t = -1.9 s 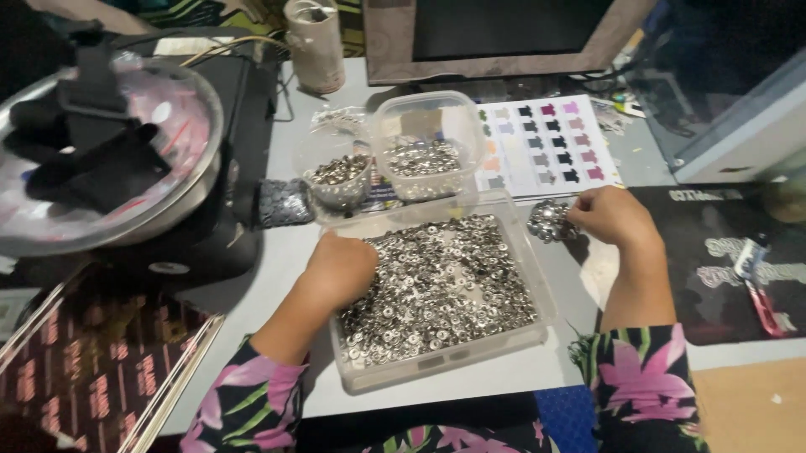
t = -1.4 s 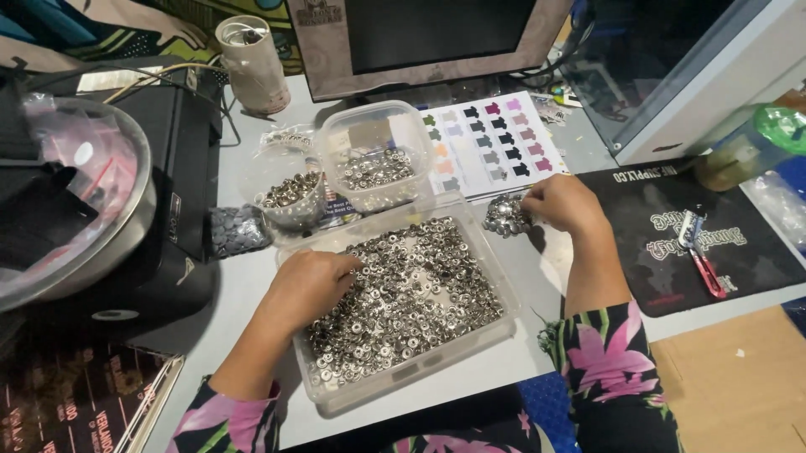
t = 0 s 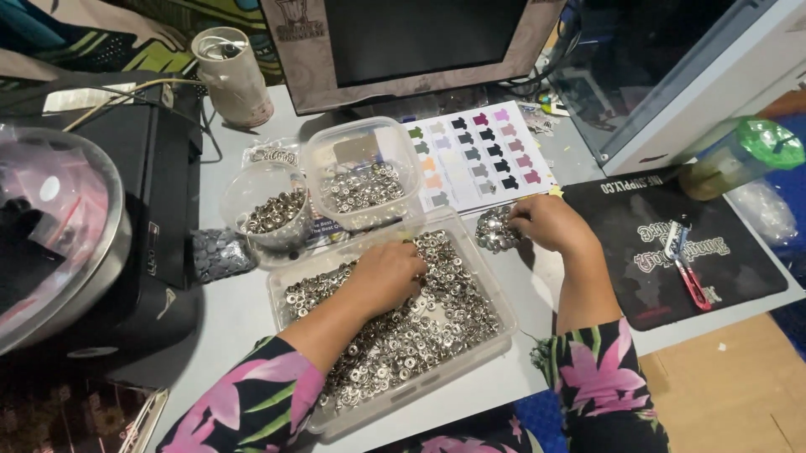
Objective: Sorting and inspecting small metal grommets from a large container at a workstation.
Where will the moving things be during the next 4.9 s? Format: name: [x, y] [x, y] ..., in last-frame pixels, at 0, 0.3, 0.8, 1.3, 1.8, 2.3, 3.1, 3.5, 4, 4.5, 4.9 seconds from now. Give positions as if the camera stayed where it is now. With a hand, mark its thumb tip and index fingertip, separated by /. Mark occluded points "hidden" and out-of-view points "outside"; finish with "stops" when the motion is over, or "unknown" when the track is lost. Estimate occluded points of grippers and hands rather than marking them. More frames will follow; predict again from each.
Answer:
small silver metal grommet: hidden hidden hidden hidden hidden [429, 264] [508, 216] hidden hidden hidden hidden
left hand: [411, 291]/[417, 280] [412, 294]/[416, 284] [411, 284]/[413, 283] [411, 283]/[412, 283] [414, 286]/[414, 282] [426, 265]/[427, 264] [446, 263]/[449, 253] [458, 285]/[459, 286] [448, 286]/[447, 287] [453, 282]/[458, 283] [443, 298]/[446, 294]
right hand: [515, 225]/[509, 220] [513, 228]/[505, 223] [449, 290]/[438, 288] [448, 283]/[448, 289] [443, 290]/[442, 298] [435, 268]/[428, 256] [513, 221]/[507, 208] [516, 225]/[511, 214] [515, 228]/[509, 215] [521, 229]/[513, 215] [519, 221]/[513, 208]

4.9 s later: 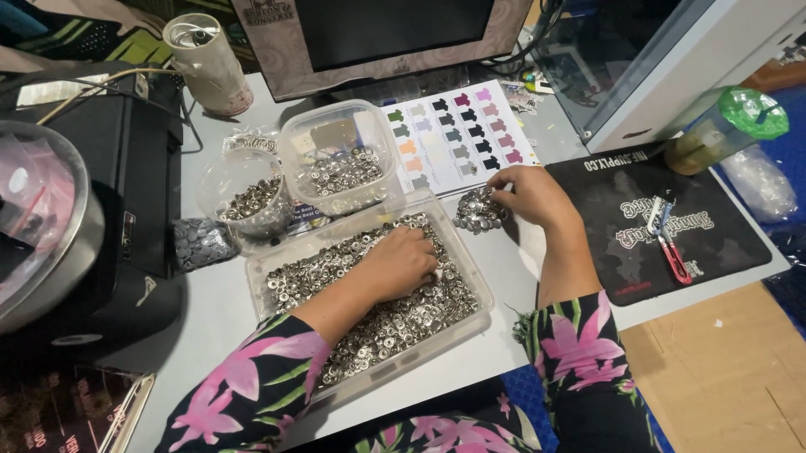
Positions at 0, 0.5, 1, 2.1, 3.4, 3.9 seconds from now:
small silver metal grommet: hidden [424, 224] [455, 197] hidden hidden hidden
left hand: [424, 277]/[427, 273] [420, 230]/[414, 172] [418, 267]/[421, 261] [409, 269]/[413, 271] [424, 245]/[417, 251] [421, 233]/[424, 239]
right hand: [496, 198]/[490, 185] [429, 228]/[420, 214] [459, 202]/[453, 198] [467, 207]/[456, 198] [488, 204]/[479, 200] [424, 242]/[423, 223]

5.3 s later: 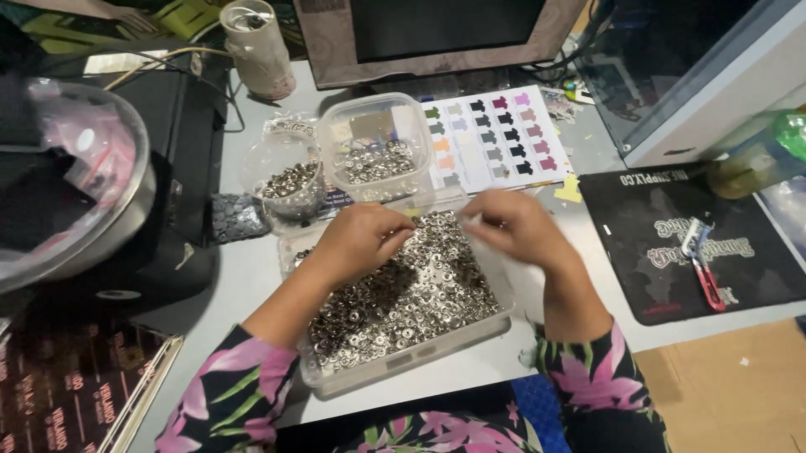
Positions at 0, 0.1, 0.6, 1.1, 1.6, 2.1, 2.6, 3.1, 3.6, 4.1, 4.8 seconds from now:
left hand: [410, 235]/[413, 230] [396, 241]/[402, 236] [380, 265]/[390, 240] [316, 272]/[316, 287] [345, 261]/[336, 272] [391, 294]/[396, 286] [390, 301]/[399, 289] [378, 300]/[378, 271] [355, 311]/[375, 285] [348, 267]/[363, 264] [345, 259]/[361, 222]
right hand: [461, 227]/[458, 216] [426, 263]/[421, 252] [418, 248]/[410, 245] [524, 204]/[517, 205] [516, 209]/[512, 214] [402, 291]/[394, 281] [406, 291]/[403, 293] [522, 196]/[513, 190] [520, 205]/[510, 201] [509, 213]/[500, 208] [510, 215]/[501, 209]

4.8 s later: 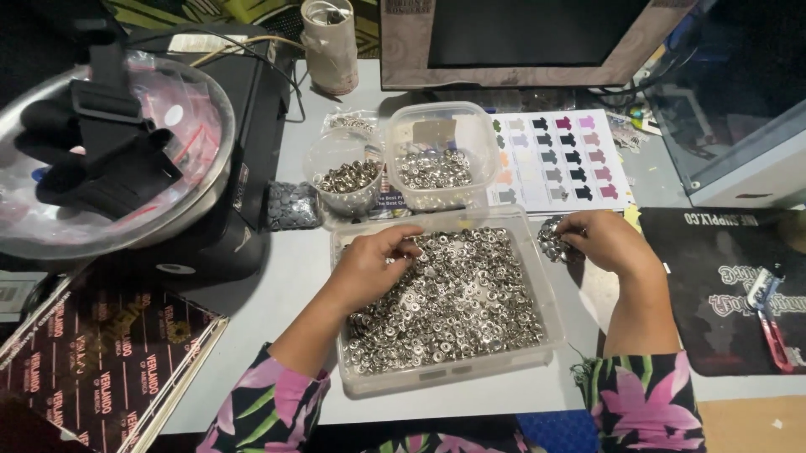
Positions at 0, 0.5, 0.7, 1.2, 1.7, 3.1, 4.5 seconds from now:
left hand: [402, 268]/[422, 233] [412, 279]/[423, 212] [406, 280]/[407, 201] [409, 280]/[429, 247] [417, 317]/[412, 281] [385, 283]/[386, 281] [401, 299]/[416, 293]
right hand: [568, 243]/[557, 236] [427, 285]/[414, 271] [426, 276]/[421, 272] [574, 212]/[573, 217] [579, 237]/[580, 239] [568, 235]/[566, 242] [534, 215]/[525, 206]

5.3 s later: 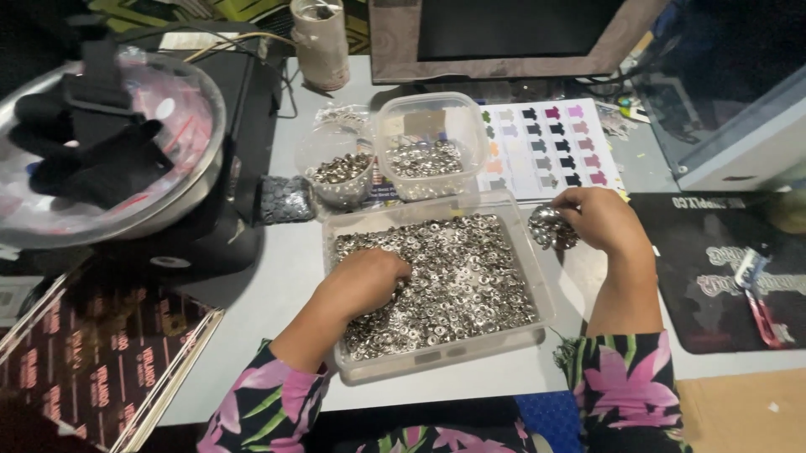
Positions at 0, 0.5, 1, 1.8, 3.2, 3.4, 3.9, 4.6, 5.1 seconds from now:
left hand: [393, 281]/[404, 282] [397, 285]/[404, 283] [413, 273]/[425, 269] [423, 295]/[433, 287] [398, 305]/[403, 300] [402, 291]/[407, 293] [405, 275]/[419, 266] [425, 286]/[452, 249] [393, 292]/[398, 282]
right hand: [565, 216]/[555, 207] [570, 218]/[558, 211] [533, 210]/[521, 193] [432, 289]/[425, 284] [558, 217]/[553, 207] [558, 220]/[553, 210] [556, 225]/[554, 214] [442, 288]/[438, 286] [447, 281]/[449, 280]

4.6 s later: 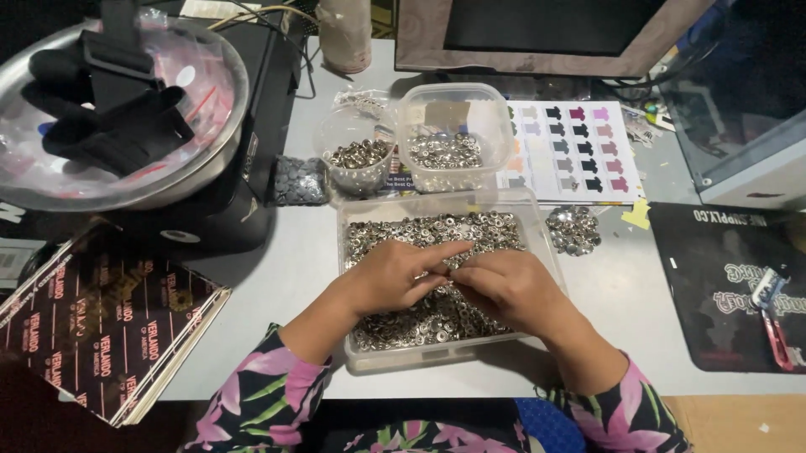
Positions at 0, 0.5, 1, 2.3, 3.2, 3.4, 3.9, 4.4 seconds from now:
left hand: [441, 278]/[473, 243] [403, 282]/[408, 272] [442, 274]/[451, 273] [444, 275]/[459, 263] [444, 271]/[457, 269] [446, 281]/[460, 277] [436, 272]/[447, 270] [422, 240]/[432, 235]
right hand: [457, 281]/[454, 280] [462, 275]/[465, 274] [458, 284]/[457, 283] [459, 271]/[461, 271] [464, 281]/[463, 280] [460, 279]/[457, 279] [457, 280]/[463, 282] [411, 333]/[426, 341]

